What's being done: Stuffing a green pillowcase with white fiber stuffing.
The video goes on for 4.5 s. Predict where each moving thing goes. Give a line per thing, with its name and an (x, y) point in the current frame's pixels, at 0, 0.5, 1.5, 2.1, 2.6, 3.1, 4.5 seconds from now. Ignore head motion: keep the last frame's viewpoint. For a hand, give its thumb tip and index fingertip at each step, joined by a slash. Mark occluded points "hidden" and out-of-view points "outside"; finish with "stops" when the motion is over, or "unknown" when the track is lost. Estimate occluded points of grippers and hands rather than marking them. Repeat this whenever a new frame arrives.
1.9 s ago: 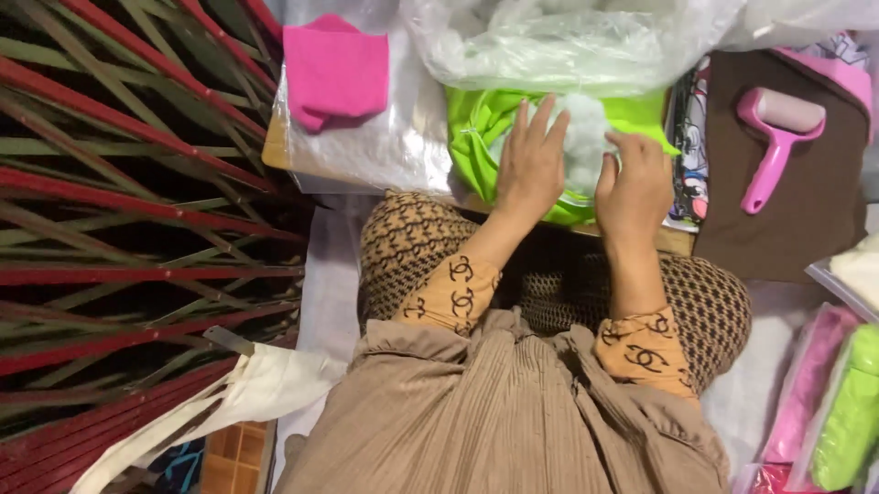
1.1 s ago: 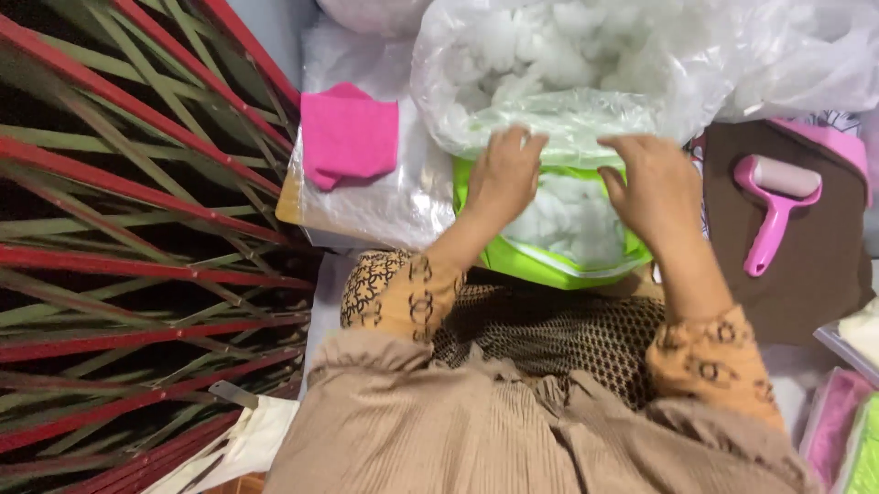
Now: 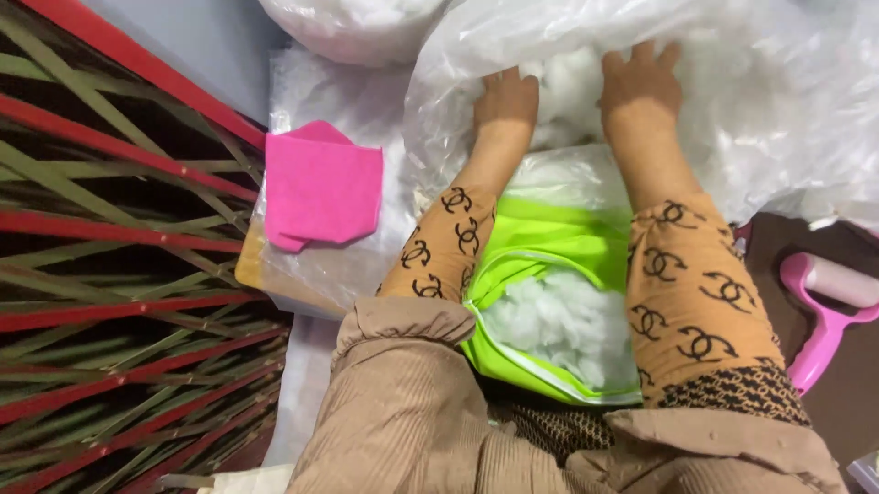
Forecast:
clump of white fiber stuffing: hidden (648, 109) (640, 306) (599, 314) (603, 313) (649, 325) (564, 314)
left hand: (519, 95)/(528, 77) (579, 105)/(593, 69) (545, 302)/(583, 261) (561, 305)/(587, 286) (541, 290)/(555, 263) (550, 315)/(578, 282) (527, 336)/(562, 287)
right hand: (603, 99)/(614, 51) (632, 118)/(648, 107) (684, 333)/(677, 312) (609, 337)/(616, 321) (649, 343)/(642, 317) (641, 330)/(642, 308) (595, 333)/(594, 310)

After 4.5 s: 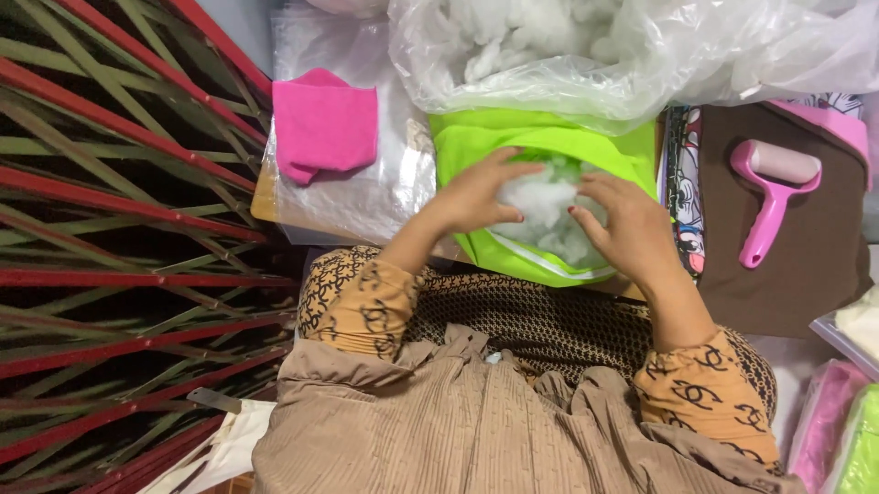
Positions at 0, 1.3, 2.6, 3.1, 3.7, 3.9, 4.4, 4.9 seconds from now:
clump of white fiber stuffing: (547, 196) (566, 184) (623, 186) (575, 181) (564, 172) (573, 169) hidden hidden
left hand: (516, 219)/(543, 170) (528, 173)/(525, 176) (531, 177)/(535, 177) (544, 182)/(556, 149) (548, 174)/(549, 156) (543, 175)/(547, 152) (533, 219)/(542, 170) (548, 202)/(543, 168)
right hand: (574, 211)/(572, 193) (589, 211)/(585, 193) (631, 196)/(633, 179) (561, 235)/(556, 208) (566, 192)/(571, 165) (585, 172)/(593, 161) (550, 215)/(554, 171) (555, 212)/(551, 163)

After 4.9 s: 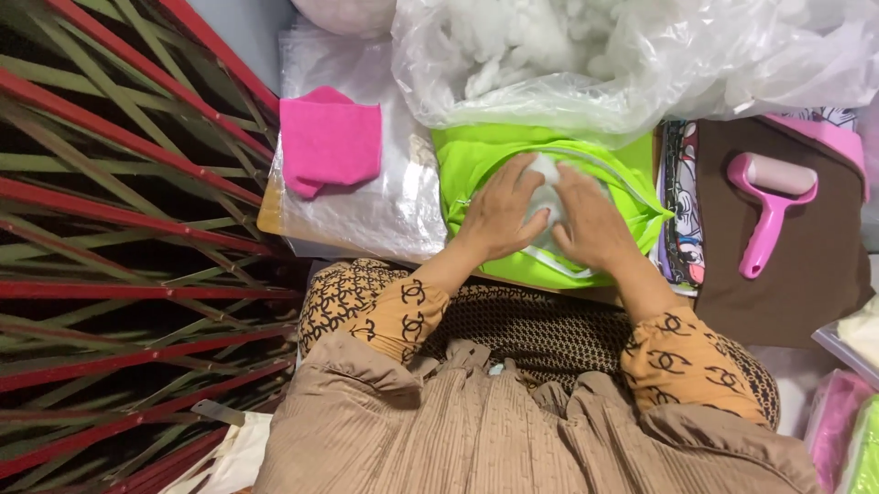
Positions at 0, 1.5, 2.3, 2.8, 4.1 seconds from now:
clump of white fiber stuffing: hidden (529, 38) (651, 100) (583, 183) (562, 198)
left hand: (549, 213)/(543, 180) (509, 38)/(506, 17) (520, 85)/(524, 32) (560, 190)/(568, 165) (544, 209)/(554, 178)
right hand: (556, 223)/(551, 175) (563, 53)/(556, 25) (654, 113)/(678, 106) (595, 198)/(590, 175) (555, 212)/(561, 180)

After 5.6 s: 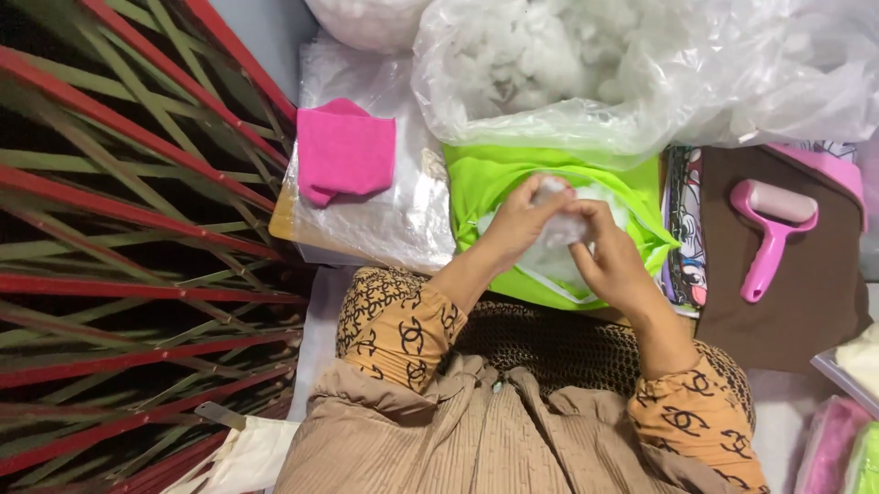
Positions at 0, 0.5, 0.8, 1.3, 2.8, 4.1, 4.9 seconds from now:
clump of white fiber stuffing: (560, 213) (615, 192) (599, 210) (591, 210) hidden hidden hidden
left hand: (576, 198)/(565, 184) (563, 197)/(553, 181) (579, 217)/(577, 201) (544, 227)/(560, 165) (498, 208)/(504, 200) (559, 230)/(558, 198) (544, 245)/(565, 224)
right hand: (575, 242)/(574, 210) (664, 205)/(678, 172) (588, 228)/(603, 191) (613, 219)/(622, 189) (535, 237)/(523, 216) (599, 243)/(581, 214) (605, 251)/(604, 214)

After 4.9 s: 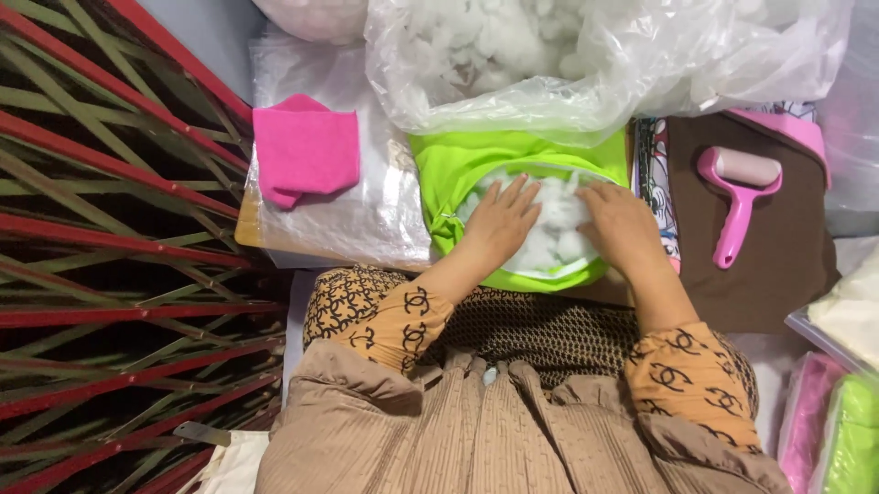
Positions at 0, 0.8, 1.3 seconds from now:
left hand: (519, 230)/(538, 207) (500, 227)/(519, 192) (522, 256)/(527, 197)
right hand: (580, 231)/(576, 194) (559, 234)/(552, 187) (516, 249)/(527, 196)

